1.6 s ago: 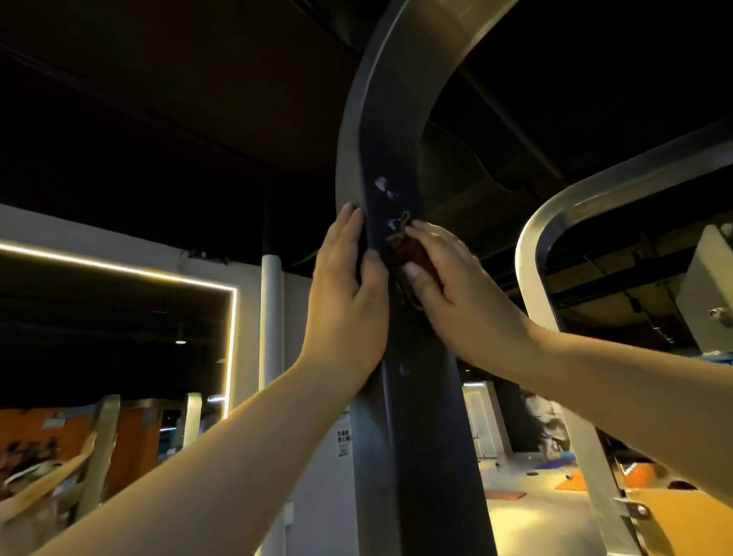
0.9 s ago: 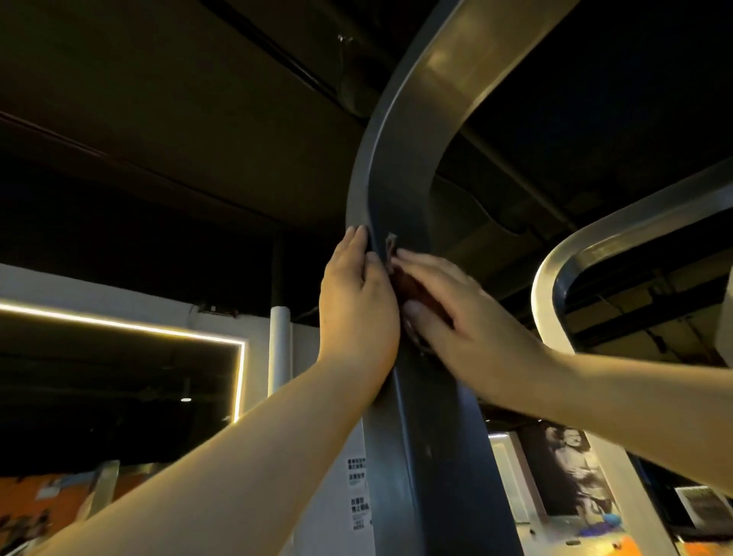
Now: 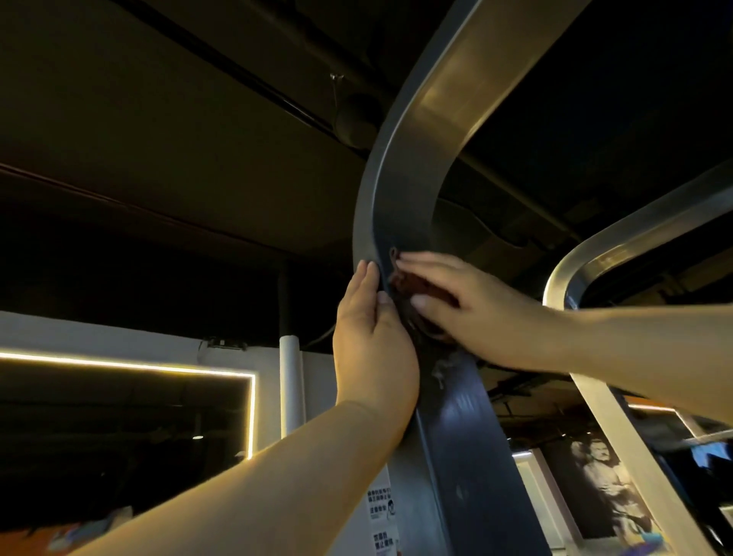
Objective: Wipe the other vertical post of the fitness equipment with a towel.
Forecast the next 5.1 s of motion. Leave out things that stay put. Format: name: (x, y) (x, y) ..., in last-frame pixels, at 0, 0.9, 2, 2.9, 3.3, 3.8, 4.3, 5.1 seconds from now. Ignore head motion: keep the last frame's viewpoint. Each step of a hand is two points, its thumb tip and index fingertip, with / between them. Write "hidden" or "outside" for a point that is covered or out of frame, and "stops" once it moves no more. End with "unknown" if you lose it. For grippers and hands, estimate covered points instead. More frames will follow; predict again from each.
dark reddish-brown towel: (419, 290) (416, 296) (398, 291) (404, 281) (404, 265) (411, 294) (419, 310) (404, 277)
left hand: (382, 291)/(372, 257) (382, 295)/(373, 260) (381, 294)/(372, 261) (385, 281)/(377, 247) (379, 294)/(377, 252) (382, 293)/(373, 247) (385, 308)/(373, 261) (384, 311)/(377, 265)
right hand: (415, 296)/(392, 253) (426, 305)/(402, 266) (409, 300)/(390, 248) (425, 294)/(402, 269) (420, 269)/(399, 248) (429, 305)/(404, 282) (439, 335)/(415, 309) (417, 290)/(394, 264)

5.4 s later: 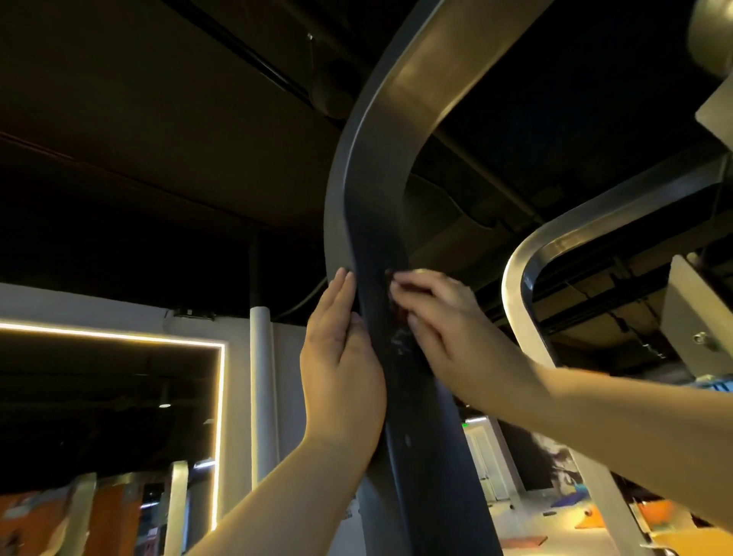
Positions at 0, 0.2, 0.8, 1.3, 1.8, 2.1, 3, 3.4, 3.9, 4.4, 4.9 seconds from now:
dark reddish-brown towel: (396, 300) (394, 329) (406, 351) (409, 423) (437, 372) (421, 367) (425, 313) (429, 321) (393, 318) (393, 308) (412, 292)
left hand: (354, 315)/(350, 266) (356, 319)/(350, 270) (356, 327)/(348, 277) (361, 351)/(355, 301) (363, 370)/(355, 319) (363, 348)/(361, 311) (362, 317)/(348, 266) stops
right hand: (409, 317)/(387, 287) (411, 358)/(389, 324) (421, 368)/(401, 340) (430, 451)/(405, 415) (432, 389)/(423, 360) (427, 385)/(414, 360) (430, 329)/(413, 311) (418, 350)/(420, 270) (412, 334)/(399, 297) (407, 329)/(397, 294) (425, 311)/(415, 280)

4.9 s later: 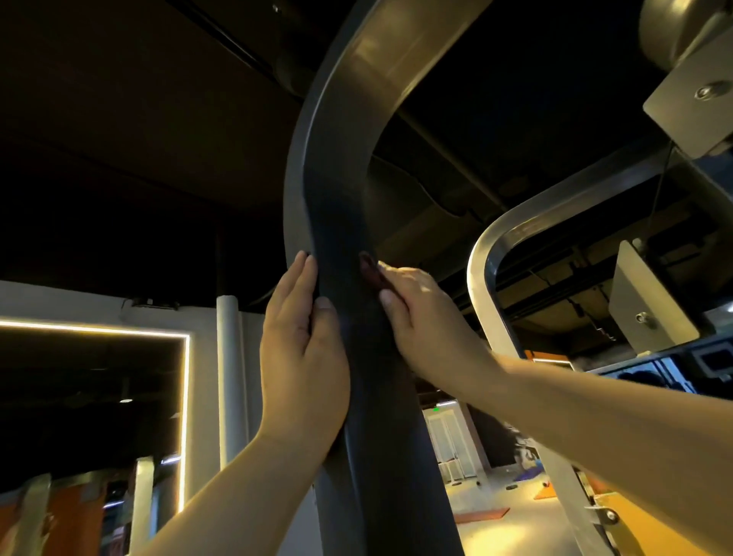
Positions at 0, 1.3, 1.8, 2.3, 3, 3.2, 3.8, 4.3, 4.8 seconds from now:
dark reddish-brown towel: (373, 273) (325, 282) (309, 231) (311, 217) (312, 183) (323, 192) (363, 250) (369, 280) (408, 476)
left hand: (321, 300)/(305, 249) (301, 281)/(311, 246) (309, 244)/(306, 202) (310, 249)/(301, 206) (309, 249)/(298, 215) (311, 249)/(299, 217) (307, 251)/(290, 215) (321, 291)/(300, 248) (340, 440)/(319, 378)
right hand: (386, 292)/(377, 261) (336, 291)/(322, 262) (326, 249)/(306, 220) (333, 238)/(314, 214) (337, 211)/(315, 178) (348, 217)/(326, 182) (375, 280)/(366, 243) (381, 315)/(367, 273) (435, 520)/(410, 463)

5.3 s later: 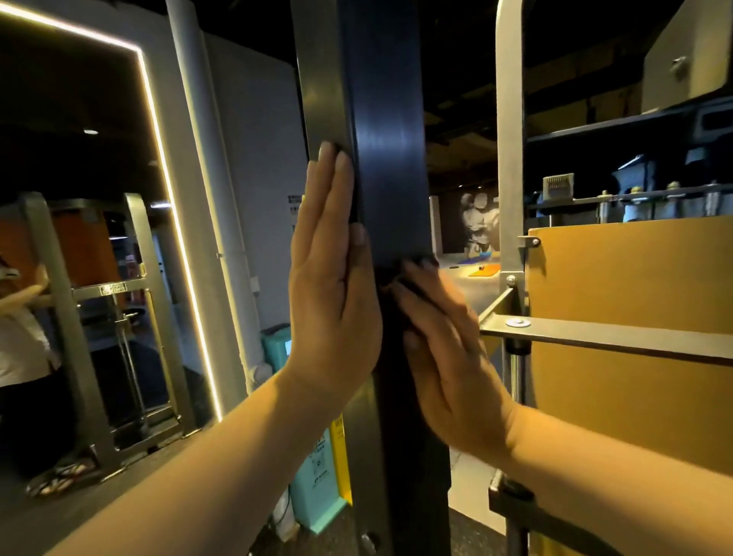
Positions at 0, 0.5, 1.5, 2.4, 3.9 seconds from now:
dark reddish-brown towel: (401, 289) (418, 390) outside (420, 553) outside
left hand: (345, 237)/(331, 181) (359, 340)/(347, 288) (383, 492)/(365, 441) outside/(371, 501) outside
right hand: (406, 327)/(390, 283) (417, 427)/(418, 380) outside outside/(427, 531) outside

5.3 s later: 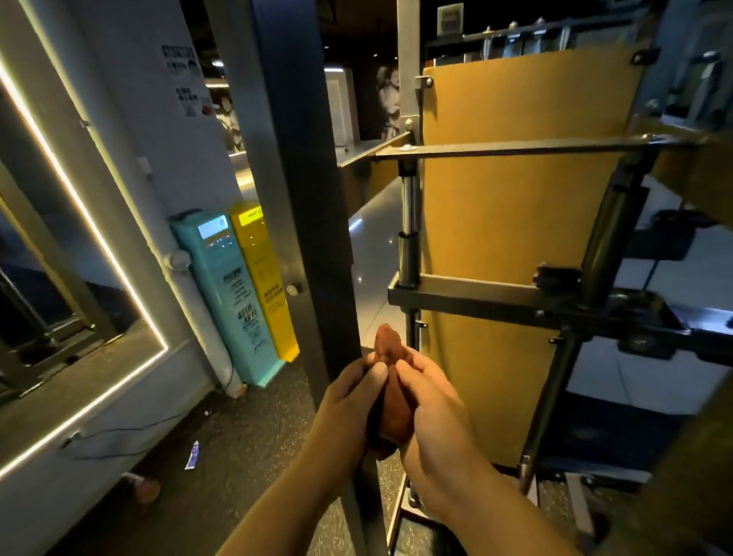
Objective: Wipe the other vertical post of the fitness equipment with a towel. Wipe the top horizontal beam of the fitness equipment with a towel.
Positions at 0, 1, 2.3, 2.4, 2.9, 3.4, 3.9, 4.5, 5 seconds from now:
dark reddish-brown towel: (391, 390) (469, 482) (684, 365) (720, 340) outside hidden hidden hidden hidden
left hand: (384, 368)/(398, 362) (452, 388)/(469, 414) (673, 294)/(669, 307) (717, 236)/(692, 239) outside unknown
right hand: (397, 364)/(389, 344) (482, 432)/(477, 435) outside/(719, 305) outside unknown

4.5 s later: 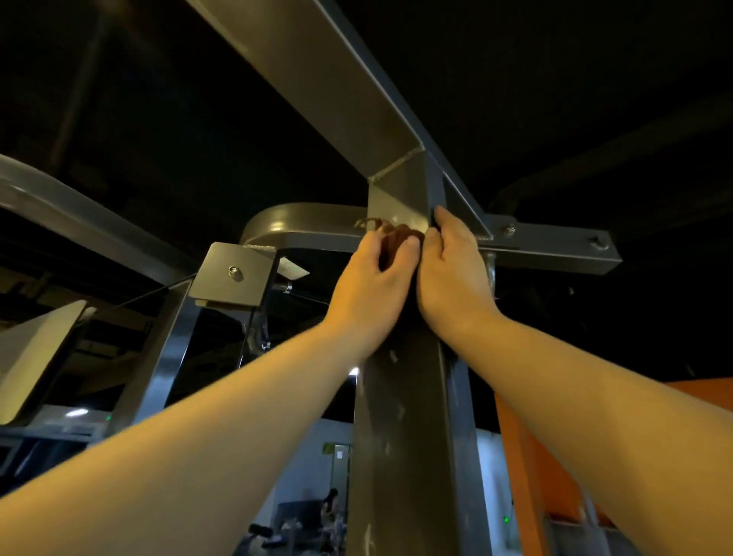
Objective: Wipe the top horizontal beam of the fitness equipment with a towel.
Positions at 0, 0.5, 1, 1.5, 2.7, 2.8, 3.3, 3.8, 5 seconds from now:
dark reddish-brown towel: (396, 243) (400, 236) (404, 242) (388, 232) (393, 231) (389, 228) (391, 235) (404, 246) (396, 242)
left hand: (417, 239)/(419, 249) (415, 230)/(423, 246) (421, 237)/(427, 237) (400, 223)/(408, 241) (405, 223)/(417, 239) (399, 219)/(411, 238) (404, 230)/(415, 246) (416, 240)/(431, 253) (411, 240)/(424, 254)
right hand: (434, 224)/(443, 196) (438, 231)/(444, 201) (438, 232)/(443, 202) (439, 234)/(442, 206) (439, 235)/(441, 207) (440, 235)/(443, 206) (438, 239)/(443, 207) (438, 240)/(442, 208) (438, 255)/(444, 220)

